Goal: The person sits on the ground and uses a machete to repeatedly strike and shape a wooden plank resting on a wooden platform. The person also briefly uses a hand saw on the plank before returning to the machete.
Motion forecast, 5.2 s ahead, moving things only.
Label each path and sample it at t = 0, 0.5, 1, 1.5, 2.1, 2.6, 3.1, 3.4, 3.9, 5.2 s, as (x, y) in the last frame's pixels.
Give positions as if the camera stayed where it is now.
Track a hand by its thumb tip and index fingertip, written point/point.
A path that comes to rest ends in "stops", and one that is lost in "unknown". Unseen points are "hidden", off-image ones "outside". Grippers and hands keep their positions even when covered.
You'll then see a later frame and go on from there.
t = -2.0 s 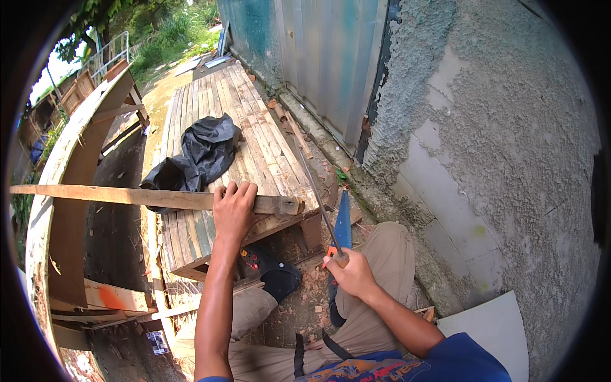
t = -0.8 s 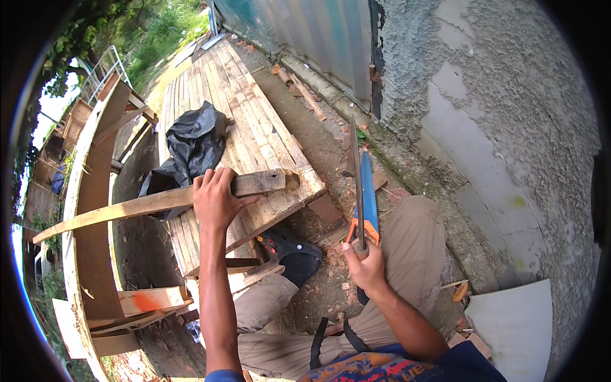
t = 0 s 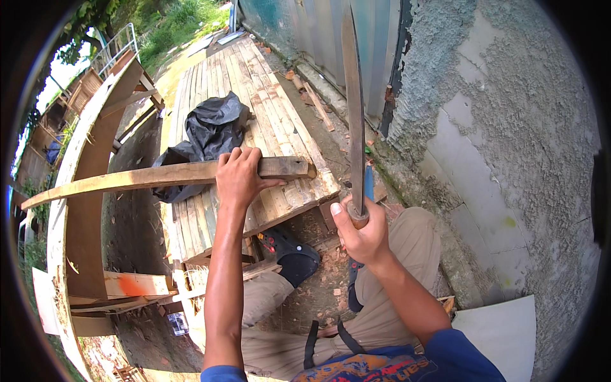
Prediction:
long wooden plank: (172, 175) (173, 176) (175, 174) (176, 175) (175, 182) (188, 184) (196, 182) (191, 175) (179, 178) (176, 180)
machete with wooden handle: (356, 138) (412, 118) (351, 151) (332, 192) (339, 172) (352, 174) (378, 156) (340, 174) (336, 189) (342, 175)
left hand: (280, 183)/(256, 163) (279, 185)/(259, 164) (281, 184)/(262, 163) (281, 184)/(263, 164) (276, 189)/(264, 170) (275, 195)/(264, 179) (271, 194)/(266, 176) (279, 189)/(266, 168) (283, 186)/(268, 163) (271, 177)/(264, 164)
right hand: (333, 208)/(342, 220) (343, 209)/(352, 218) (338, 218)/(349, 225) (340, 222)/(349, 232) (362, 201)/(377, 205) (387, 194)/(394, 188) (399, 187)/(408, 183) (347, 214)/(357, 217) (340, 236)/(350, 243) (345, 236)/(354, 240)

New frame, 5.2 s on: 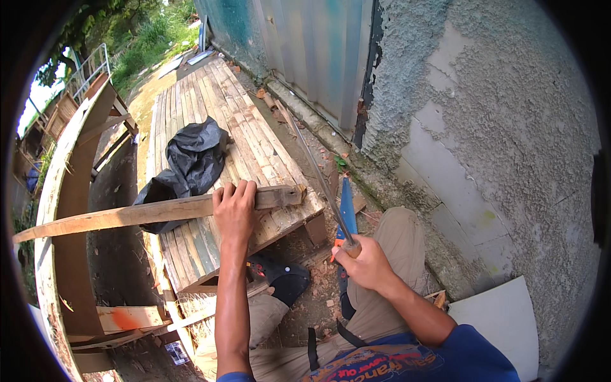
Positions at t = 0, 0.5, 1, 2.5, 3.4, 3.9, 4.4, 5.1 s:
long wooden plank: (164, 210) (167, 212) (165, 210) (153, 223) (185, 224) (209, 225) (217, 216) (210, 180)
machete with wooden handle: (327, 193) (348, 179) (360, 173) (361, 238) (400, 204) (377, 254) (369, 254) (369, 254)
short wooden block: (358, 204) (358, 204) (358, 204) (358, 204) (358, 204) (358, 204) (358, 204) (371, 217)
left hand: (257, 200)/(250, 188) (261, 207)/(251, 193) (257, 204)/(253, 191) (277, 234)/(253, 209) (269, 218)/(245, 206) (242, 206)/(238, 208) (244, 208)/(242, 211) (223, 156)/(223, 161)
right hand: (336, 250)/(344, 253) (336, 244)/(344, 251) (341, 260)/(345, 267) (350, 271)/(357, 279) (388, 235)/(390, 240) (373, 266)/(386, 256) (363, 216)/(358, 194) (378, 227)/(381, 206)

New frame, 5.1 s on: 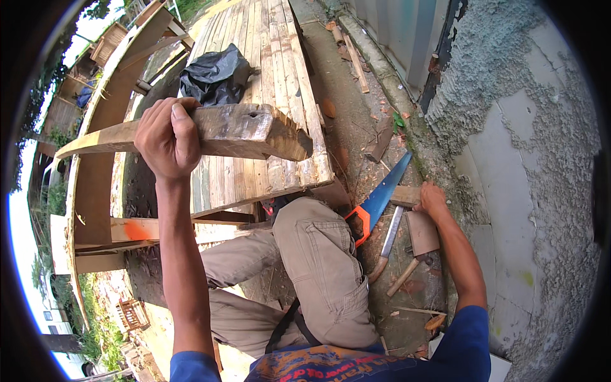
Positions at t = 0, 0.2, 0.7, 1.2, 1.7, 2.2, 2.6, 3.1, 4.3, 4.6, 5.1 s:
long wooden plank: (167, 132) (151, 136) (124, 138) (152, 145) (167, 148) (180, 146) (166, 147) (157, 147) (167, 143) stops
machete with wooden handle: (390, 241) (390, 241) (390, 241) (390, 241) (390, 241) (390, 241) (391, 239) (405, 213) (283, 197) (353, 64) (324, 112)
short wooden block: (409, 197) (430, 196) (300, 180) (304, 163) (305, 169) stops
left hand: (182, 105)/(194, 106) (198, 96)/(204, 102) (190, 85)/(192, 93) (246, 120)/(240, 128) (235, 121)/(233, 124) (229, 122)/(229, 120) (258, 133)/(237, 124) (269, 167)/(240, 127) (283, 173)/(251, 136) (273, 167)/(242, 132) (271, 163)/(244, 136)
right hand: (414, 210)/(426, 188) (438, 212)/(453, 189) (334, 196)/(356, 145) (334, 181)/(354, 131) (395, 179)/(418, 164) (395, 261)/(411, 263) (377, 253)/(390, 253) (389, 246)/(405, 237) (329, 228)/(350, 210) (335, 197)/(369, 176) (341, 219)/(366, 199)

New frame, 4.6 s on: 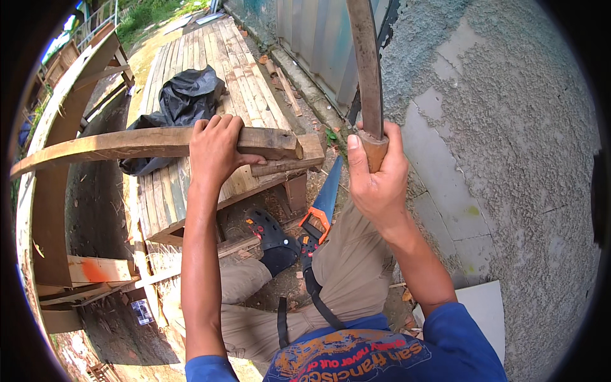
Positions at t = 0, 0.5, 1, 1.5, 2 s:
machete with wooden handle: (368, 72) (352, 92) (333, 155) (336, 157) (336, 147)
right hand: (342, 150)/(355, 139) (339, 174)/(350, 160) (331, 191)/(340, 179) (336, 203)/(342, 192) (337, 202)/(345, 188)

